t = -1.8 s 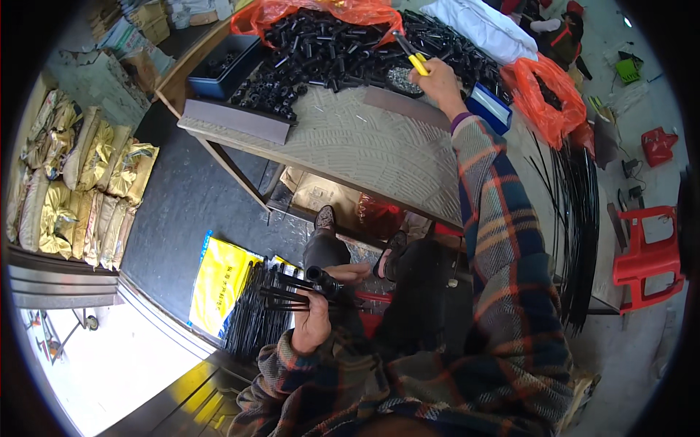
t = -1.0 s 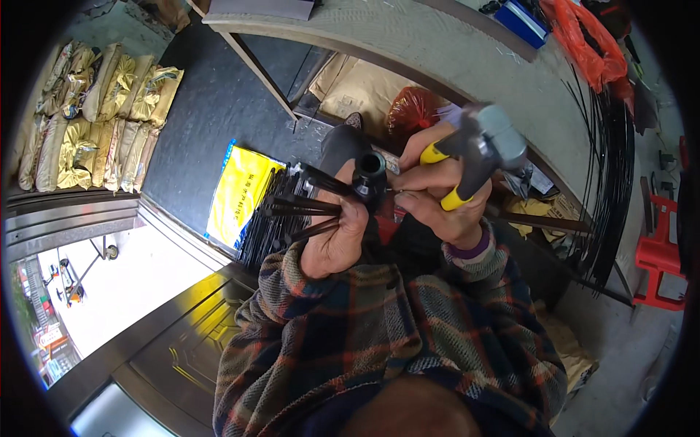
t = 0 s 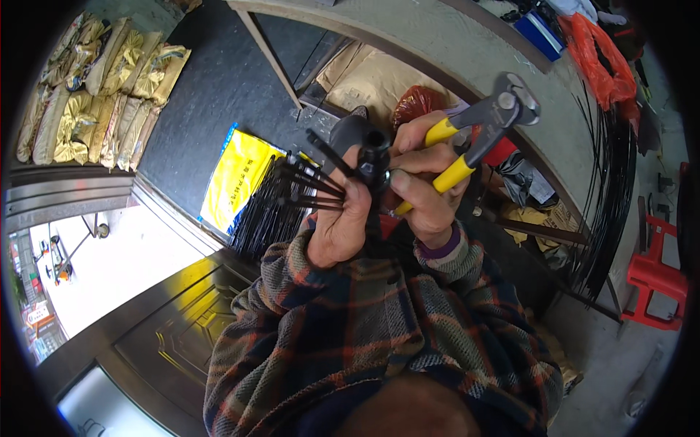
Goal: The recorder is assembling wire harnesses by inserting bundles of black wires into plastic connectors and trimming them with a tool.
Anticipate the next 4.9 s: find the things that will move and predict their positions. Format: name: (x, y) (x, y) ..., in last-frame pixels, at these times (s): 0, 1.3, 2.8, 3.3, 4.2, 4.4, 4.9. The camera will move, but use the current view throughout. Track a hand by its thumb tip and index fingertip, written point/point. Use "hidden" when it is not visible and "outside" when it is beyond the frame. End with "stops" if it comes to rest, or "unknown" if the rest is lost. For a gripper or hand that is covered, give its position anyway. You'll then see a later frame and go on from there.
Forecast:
yellow-handled end-cutting pliers: (465, 140) (445, 160) (429, 175) (419, 195) (504, 66) stops
bundle of long black wire ribs: (339, 184) (337, 163) (325, 157) (328, 167) (389, 120) (564, 157) (429, 151)
left hand: (360, 179)/(382, 152) (352, 168)/(394, 150) (324, 154)/(377, 149) (331, 162)/(379, 162) (209, 84)/(235, 67) (381, 128)/(392, 141) (425, 128)/(420, 110)
right hand: (399, 185)/(398, 169) (465, 157)/(459, 140) (446, 203)/(441, 192) (427, 216)/(424, 202) (423, 191)/(415, 138) (530, 159)/(523, 136) (442, 132)/(434, 114)

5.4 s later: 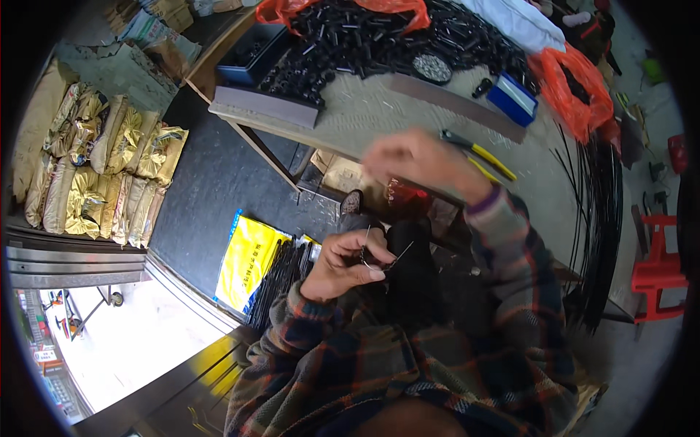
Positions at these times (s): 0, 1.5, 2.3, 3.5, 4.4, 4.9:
bundle of long black wire ribs: (370, 265) (449, 244) (431, 270) (385, 303) (384, 312) (397, 300)
round black plastic connector cap: hidden (467, 227) (430, 244) (379, 279) (374, 297) (385, 279)
left hand: (386, 281)/(386, 264) (454, 251)/(454, 224) (422, 258)/(417, 230) (373, 289)/(370, 271) (389, 303)/(379, 279) (383, 295)/(405, 267)
right hand: (378, 179)/(376, 171) (465, 243)/(472, 223) (431, 269)/(434, 249) (381, 298)/(397, 273) (387, 291)/(384, 280) (492, 166)/(504, 162)

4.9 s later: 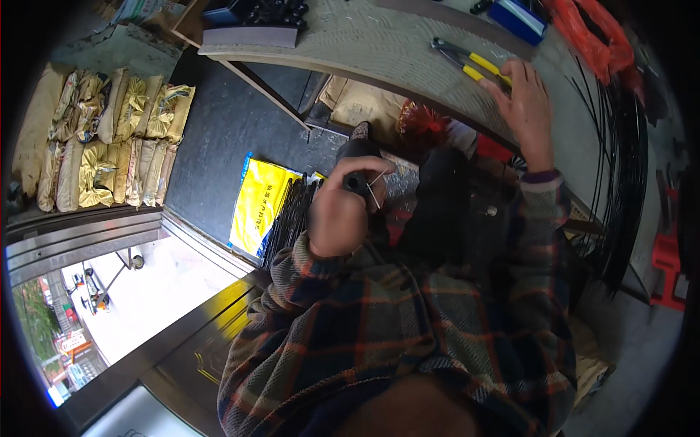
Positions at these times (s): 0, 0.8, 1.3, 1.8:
yellow-handled end-cutting pliers: (472, 66) (421, 168) (445, 239) (455, 203)
round black plastic connector cap: (355, 182) (340, 186) (376, 233) (395, 219)
left hand: (350, 197)/(384, 172) (321, 207)/(363, 183) (394, 271)/(405, 193) (427, 250)/(428, 197)
right hand: (494, 78)/(507, 74) (449, 132)/(429, 113) (484, 270)/(463, 242) (482, 196)/(474, 181)

